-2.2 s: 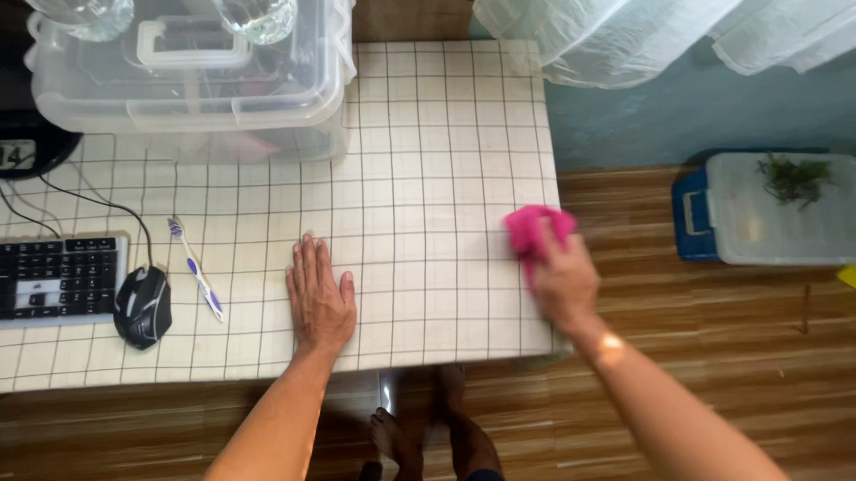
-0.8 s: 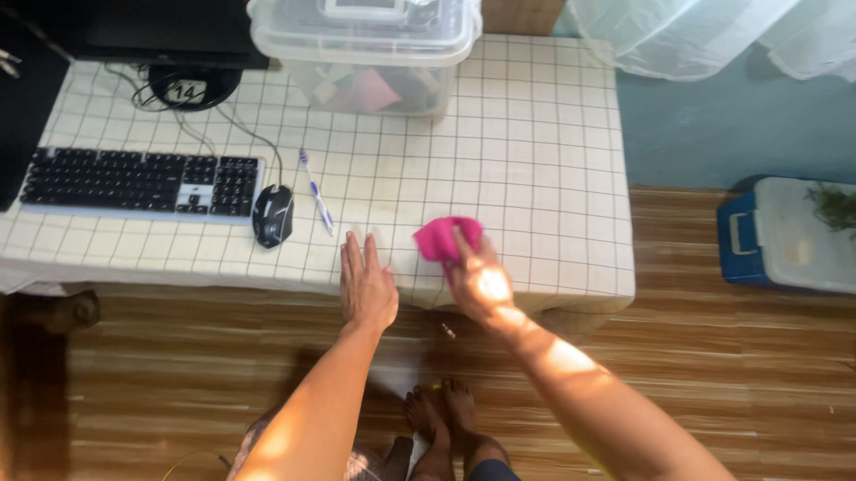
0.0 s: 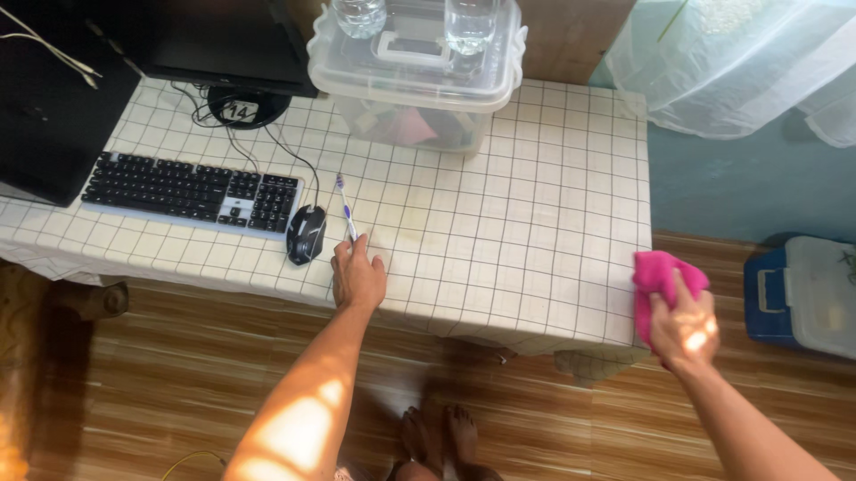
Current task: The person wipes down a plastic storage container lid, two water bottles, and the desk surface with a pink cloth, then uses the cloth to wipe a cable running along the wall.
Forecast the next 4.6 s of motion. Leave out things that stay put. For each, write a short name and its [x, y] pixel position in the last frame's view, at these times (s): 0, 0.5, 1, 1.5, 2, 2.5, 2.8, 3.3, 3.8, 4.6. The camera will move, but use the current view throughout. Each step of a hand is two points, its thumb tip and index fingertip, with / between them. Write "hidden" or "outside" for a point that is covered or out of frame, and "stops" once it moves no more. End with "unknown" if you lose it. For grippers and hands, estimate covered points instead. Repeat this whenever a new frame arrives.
pink cloth: [665, 283] [489, 249] [448, 235] [457, 241] stops
clear plastic storage container: [417, 73] [417, 73] [417, 73] [417, 73] [421, 60] [423, 59] [446, 65] [467, 69] [531, 118] [531, 118]
water bottle with blue label: [358, 16] [358, 16] [358, 16] [358, 16] outside outside outside outside outside outside
clear water bottle with green cap: [469, 24] [469, 24] [469, 24] [469, 24] outside outside outside outside [559, 4] [559, 4]
left hand: [379, 259]/[364, 235] [326, 235]/[292, 205] [323, 212]/[302, 180] [330, 115]/[312, 110] [349, 59]/[342, 73] [352, 65]/[346, 69] [376, 71]/[370, 75] [397, 74]/[394, 80] [332, 115]/[331, 118] [305, 199]/[302, 199]
right hand: [653, 294]/[675, 267] [487, 262]/[491, 228] [444, 248]/[454, 219] [475, 169]/[491, 165] [507, 49]/[512, 68] [493, 58]/[509, 63] [519, 67]/[532, 73] [541, 68]/[552, 72] [511, 112]/[515, 120] [330, 207]/[343, 209]

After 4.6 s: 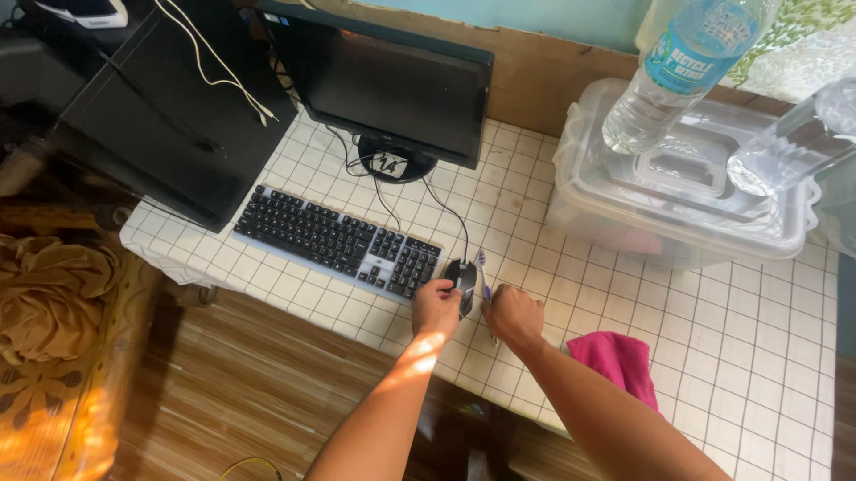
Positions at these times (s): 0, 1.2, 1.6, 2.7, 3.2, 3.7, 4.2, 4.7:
pink cloth: [617, 363] [579, 369] [465, 293] [145, 123] outside outside outside outside
left hand: [458, 290]/[450, 284] [474, 296]/[466, 286] [465, 294]/[460, 254] [119, 116]/[115, 82] outside outside outside outside
right hand: [484, 306]/[496, 309] [568, 341]/[580, 308] [456, 275]/[477, 248] [163, 59]/[180, 57] outside outside outside outside

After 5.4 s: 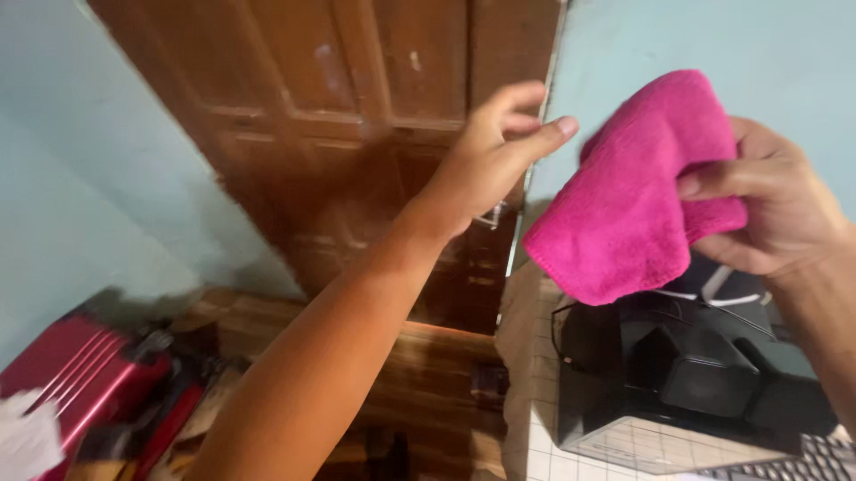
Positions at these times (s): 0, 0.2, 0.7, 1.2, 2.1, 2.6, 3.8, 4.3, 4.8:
pink cloth: [639, 191] [659, 185] [805, 160] outside outside outside outside outside [777, 129]
thick beige cable: [749, 235] [749, 235] [749, 235] [749, 235] [749, 235] hidden outside outside outside
left hand: [570, 122]/[543, 85] [653, 116]/[659, 124] [789, 125]/[808, 124] outside outside [791, 220]/[798, 225] outside outside outside
right hand: [690, 190]/[670, 174] [717, 190]/[689, 163] outside/[855, 107] outside outside outside outside outside [811, 124]/[773, 126]

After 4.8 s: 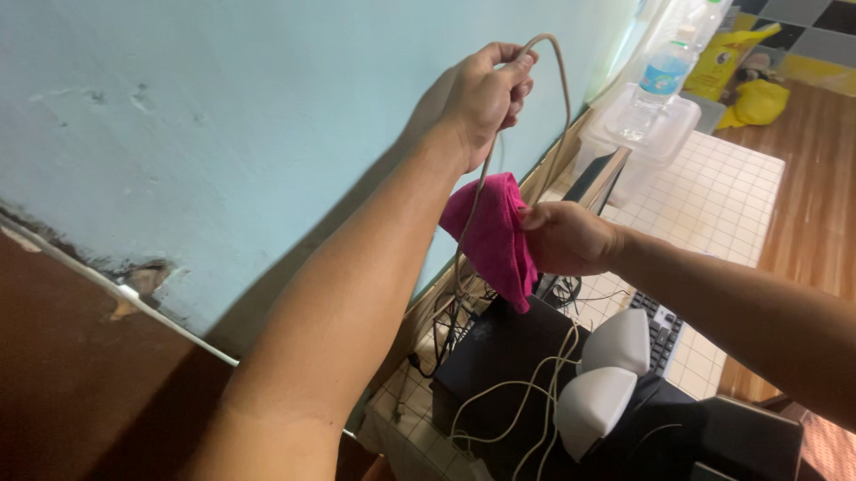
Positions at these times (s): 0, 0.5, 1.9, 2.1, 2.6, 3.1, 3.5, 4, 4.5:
pink cloth: [492, 238] [460, 258] [484, 170] [480, 192] [549, 57] [516, 101] [518, 88] [537, 76] [490, 212]
thick beige cable: [524, 53] [516, 44] [520, 86] [509, 112] [494, 169] [477, 172] [491, 161] [526, 180] [475, 344]
left hand: [529, 54]/[533, 64] [521, 32]/[521, 58] [462, 230]/[472, 227] [457, 236]/[462, 236] [467, 240]/[477, 238] [483, 150]/[493, 162] [481, 172]/[493, 196] [504, 239]/[508, 258] [468, 139]/[498, 155]
right hand: [521, 226]/[478, 228] [472, 272]/[449, 245] [482, 167]/[474, 166] [471, 208]/[466, 202] [547, 59]/[541, 54] [518, 106]/[505, 94] [523, 82]/[511, 76] [533, 70]/[522, 63] [482, 211]/[467, 203]

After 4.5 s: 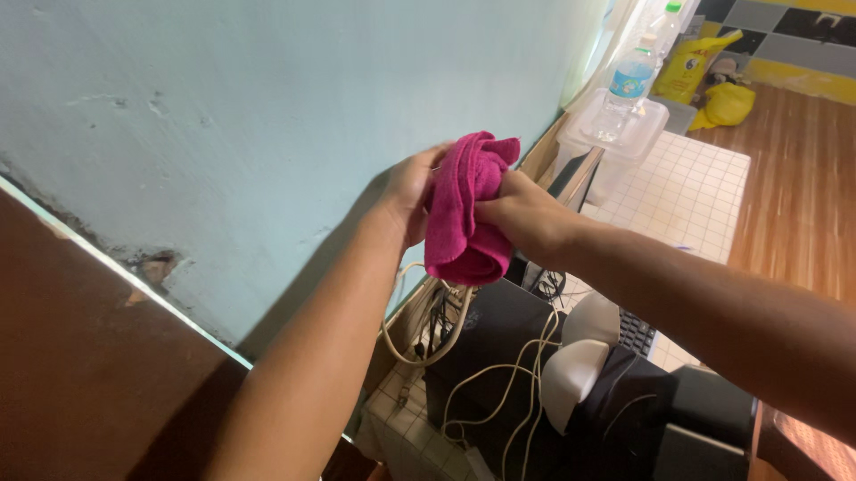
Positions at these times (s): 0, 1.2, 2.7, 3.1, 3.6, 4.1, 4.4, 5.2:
pink cloth: [468, 207] [508, 86] [540, 146] [537, 143] [593, 103] [511, 146] [520, 185] [475, 134]
thick beige cable: [457, 323] [504, 182] [496, 334] [471, 256] [489, 117] [499, 96] [485, 75] [449, 104]
left hand: [448, 144]/[475, 158] [462, 165]/[462, 163] [483, 54]/[532, 91] [539, 154]/[518, 156] [498, 123]/[476, 164] [501, 81]/[480, 147] [429, 45]/[437, 117] [441, 86]/[435, 131]
right hand: [460, 206]/[447, 200] [518, 74]/[504, 74] [540, 157]/[526, 162] [544, 146]/[523, 151] [595, 136]/[580, 122] [509, 159]/[503, 151] [519, 192]/[515, 192] [481, 149]/[476, 144]

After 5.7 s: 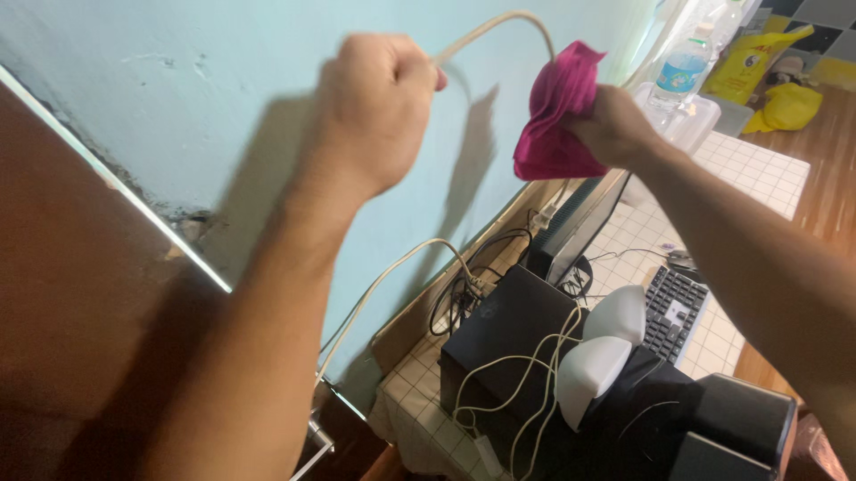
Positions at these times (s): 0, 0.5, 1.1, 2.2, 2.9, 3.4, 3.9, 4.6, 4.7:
pink cloth: [559, 115] [533, 99] [588, 112] [548, 106] [591, 60] [572, 75] [517, 68] [577, 144] [587, 120]
thick beige cable: [484, 27] [419, 266] [480, 91] [571, 183] [537, 175] [501, 150] [442, 237] [410, 191] [401, 198]
left hand: [424, 53]/[435, 76] [506, 80]/[500, 116] [459, 81]/[481, 112] [531, 152]/[525, 165] [487, 229]/[493, 249] [500, 95]/[517, 124] [501, 84]/[519, 111] outside/[381, 41] outside/[399, 48]
right hand: [558, 117]/[559, 121] [541, 106]/[547, 103] [586, 114]/[580, 121] [555, 96]/[543, 90] [634, 7]/[614, 17] [575, 74]/[577, 86] [518, 96]/[533, 68] [569, 148]/[569, 152] [585, 120]/[582, 129]

